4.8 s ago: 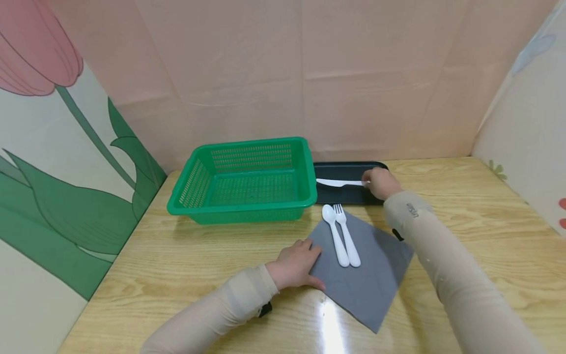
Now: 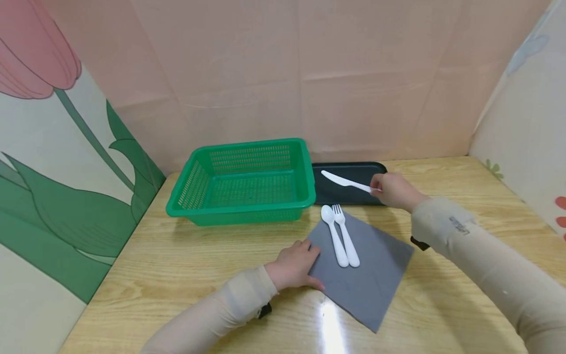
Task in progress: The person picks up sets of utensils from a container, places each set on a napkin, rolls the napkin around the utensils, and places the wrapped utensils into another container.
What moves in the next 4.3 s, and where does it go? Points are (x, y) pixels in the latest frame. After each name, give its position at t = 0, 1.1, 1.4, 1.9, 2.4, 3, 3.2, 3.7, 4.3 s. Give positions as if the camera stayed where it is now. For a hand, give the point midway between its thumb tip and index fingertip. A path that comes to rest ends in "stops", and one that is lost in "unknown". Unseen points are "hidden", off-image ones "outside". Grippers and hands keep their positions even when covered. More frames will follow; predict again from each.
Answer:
white plastic knife: (352, 184) (354, 189) (355, 192) (356, 194) (355, 197) (356, 201) (357, 202) (360, 206) (363, 209)
right hand: (381, 192) (382, 200) (382, 204) (383, 207) (382, 209) (381, 214) (380, 216) (381, 221) (381, 225)

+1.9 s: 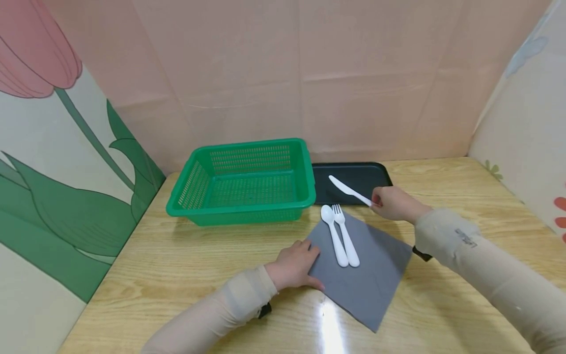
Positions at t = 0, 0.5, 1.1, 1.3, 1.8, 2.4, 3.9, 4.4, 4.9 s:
white plastic knife: (356, 194) (355, 197) (356, 201) (357, 202) (360, 206) (363, 209) (364, 219) (364, 223) (363, 227)
right hand: (383, 207) (382, 209) (381, 215) (380, 216) (381, 221) (380, 225) (377, 234) (376, 238) (376, 241)

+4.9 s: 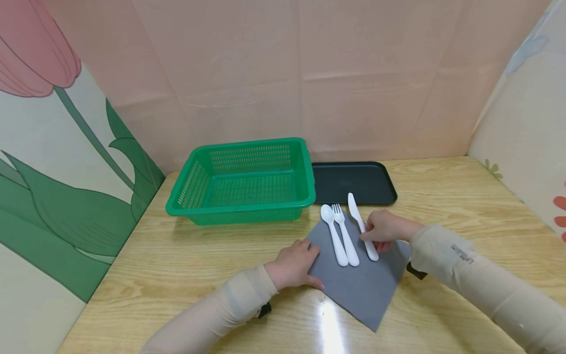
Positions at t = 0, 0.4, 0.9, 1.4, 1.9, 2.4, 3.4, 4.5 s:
white plastic knife: (363, 226) (362, 229) (361, 232) (360, 234) (359, 236) stops

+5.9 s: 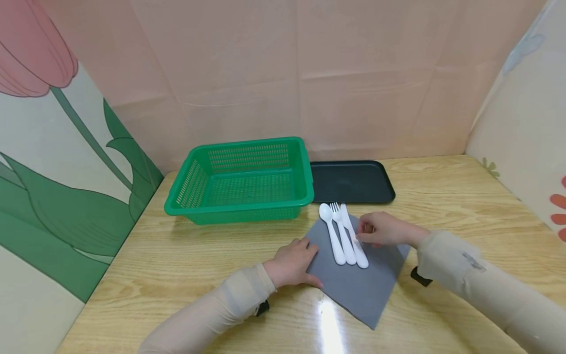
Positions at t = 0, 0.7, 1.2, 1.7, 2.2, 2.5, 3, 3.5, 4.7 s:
gray cloth napkin: (357, 269) (357, 269) (357, 269) (357, 269) (356, 270) (355, 270) (353, 271) (353, 272) (350, 255)
left hand: (328, 271) (334, 271) (334, 277) (333, 279) (333, 279) (333, 279) (334, 283) (333, 276) (328, 267)
right hand: (370, 238) (381, 256) (391, 276) (397, 281) (395, 281) (393, 280) (390, 278) (389, 274) (395, 268)

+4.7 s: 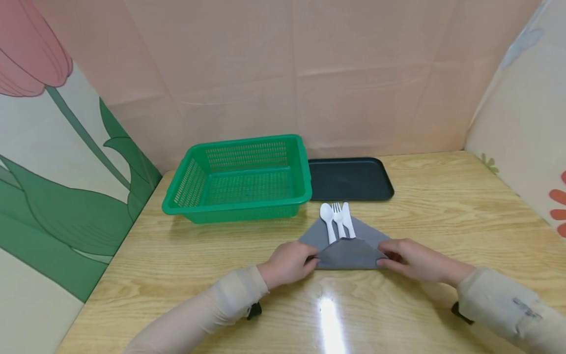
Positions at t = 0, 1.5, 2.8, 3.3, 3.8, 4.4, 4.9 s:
left hand: (326, 265) (323, 256) (319, 260) (327, 252) (343, 266) (340, 266) (335, 265)
right hand: (393, 266) (391, 258) (392, 258) (391, 259) (391, 259) (374, 258) (374, 260)

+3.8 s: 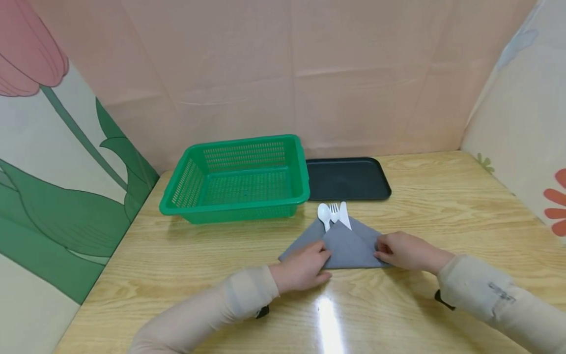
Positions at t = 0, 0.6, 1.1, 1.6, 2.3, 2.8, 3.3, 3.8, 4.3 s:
left hand: (341, 265) (339, 265) (333, 265) (335, 261) (354, 255) stops
right hand: (388, 259) (372, 258) (372, 260) (371, 260) (371, 259) (373, 258) (383, 250) (402, 245) (411, 250)

